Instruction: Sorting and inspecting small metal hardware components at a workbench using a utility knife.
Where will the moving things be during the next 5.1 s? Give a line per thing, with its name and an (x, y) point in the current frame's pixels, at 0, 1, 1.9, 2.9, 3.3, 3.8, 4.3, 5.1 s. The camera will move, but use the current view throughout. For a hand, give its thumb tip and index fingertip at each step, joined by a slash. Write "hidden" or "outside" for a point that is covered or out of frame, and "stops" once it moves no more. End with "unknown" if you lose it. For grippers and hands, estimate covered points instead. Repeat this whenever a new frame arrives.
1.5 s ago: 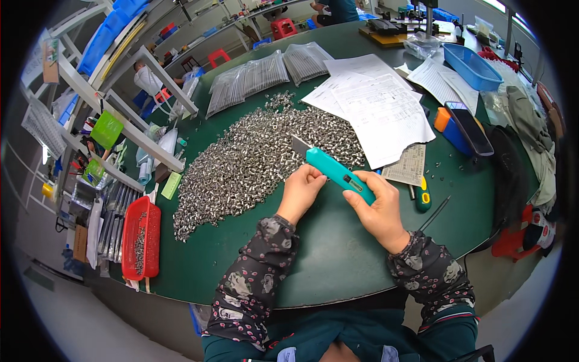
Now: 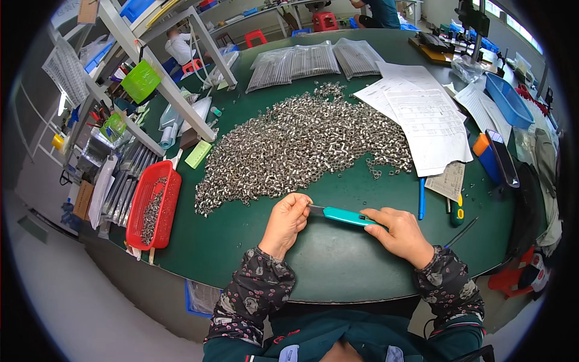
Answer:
teal utility knife: (349, 216) (348, 217) (353, 217) (349, 214) (353, 203) (356, 205) (350, 214) (355, 210)
small metal ring: (308, 205) (307, 207) (311, 224) (306, 203) stops
left hand: (303, 197)/(309, 201) (302, 196)/(307, 207) (313, 211)/(306, 225) (302, 199)/(305, 196) (302, 199)/(306, 198) (298, 196)/(305, 192) (305, 202)/(309, 192) (303, 201)/(304, 195)
right hand: (368, 228)/(365, 214) (370, 229)/(369, 211) (384, 218)/(374, 203) (369, 226)/(367, 213) (373, 221)/(374, 202) (377, 219)/(378, 201) (370, 226)/(369, 212) (376, 223)/(377, 204)

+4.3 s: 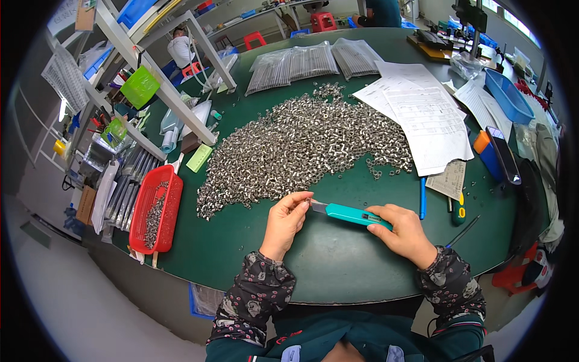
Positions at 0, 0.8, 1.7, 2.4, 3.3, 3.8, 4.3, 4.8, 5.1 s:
teal utility knife: (351, 214) (355, 211) (357, 203) (352, 212) (358, 205) (355, 209) (349, 217) (353, 212) (350, 217)
right hand: (371, 227)/(370, 213) (377, 224)/(378, 205) (378, 219)/(380, 202) (372, 226)/(374, 210) (377, 220)/(379, 205) (375, 223)/(376, 207) (371, 228)/(368, 218) (374, 224)/(375, 209) (371, 227)/(369, 215)

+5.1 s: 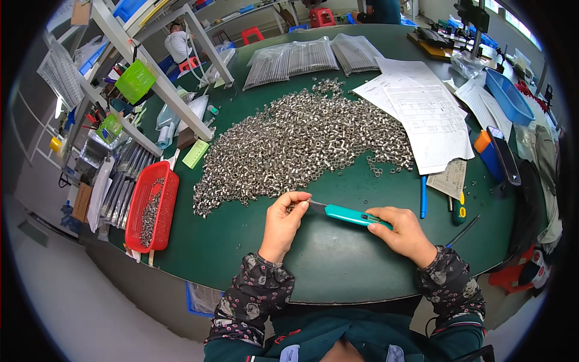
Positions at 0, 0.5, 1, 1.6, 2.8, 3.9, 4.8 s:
teal utility knife: (350, 215) (358, 199) (346, 215) (396, 158) (353, 207) (350, 213) (349, 215)
small metal ring: hidden hidden hidden hidden (305, 193) (309, 203) (308, 207)
left hand: (305, 202)/(307, 195) (298, 198)/(304, 191) (295, 194)/(309, 198) (340, 186)/(344, 189) (298, 194)/(305, 191) (304, 197)/(310, 199) (304, 196)/(308, 206)
right hand: (371, 226)/(369, 213) (376, 216)/(378, 201) (368, 228)/(367, 213) (408, 188)/(408, 174) (372, 221)/(370, 207) (372, 226)/(371, 212) (372, 226)/(371, 211)

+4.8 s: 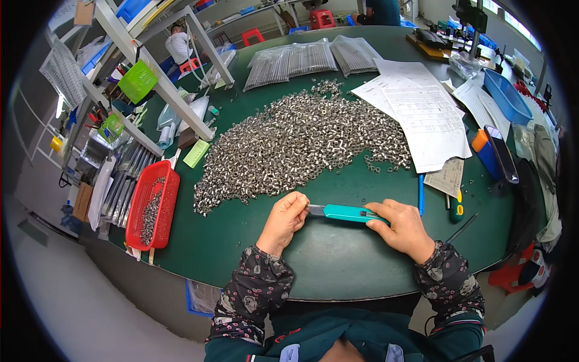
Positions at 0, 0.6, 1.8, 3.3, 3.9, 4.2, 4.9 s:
teal utility knife: (347, 213) (347, 218) (351, 210) (360, 191) (355, 205) (354, 207) (352, 211)
small metal ring: (307, 205) (307, 218) (306, 197) stops
left hand: (303, 195)/(307, 204) (307, 206)/(302, 218) (303, 199)/(304, 193) (299, 196)/(305, 194) (303, 199)/(304, 189) stops
right hand: (370, 223)/(369, 209) (374, 226)/(373, 208) (372, 222)/(370, 209) (385, 209)/(383, 191) (375, 218)/(377, 200) (374, 220)/(376, 202) (372, 224)/(371, 209)

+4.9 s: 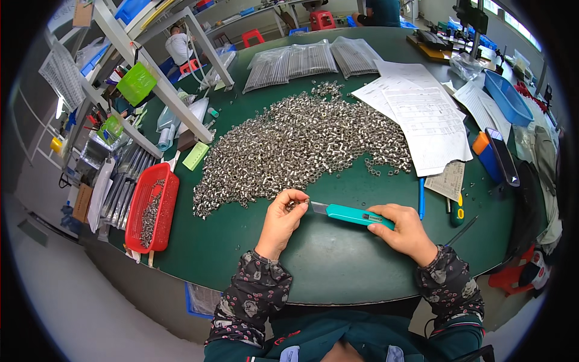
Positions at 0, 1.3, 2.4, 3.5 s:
teal utility knife: (351, 214) (348, 215) (349, 215) (375, 182)
left hand: (306, 204)/(306, 196) (304, 206)/(309, 202) (307, 206)/(308, 199) (285, 194)/(292, 192)
right hand: (371, 228)/(370, 213) (372, 228)/(373, 210) (369, 228)/(370, 213) (390, 203)/(395, 187)

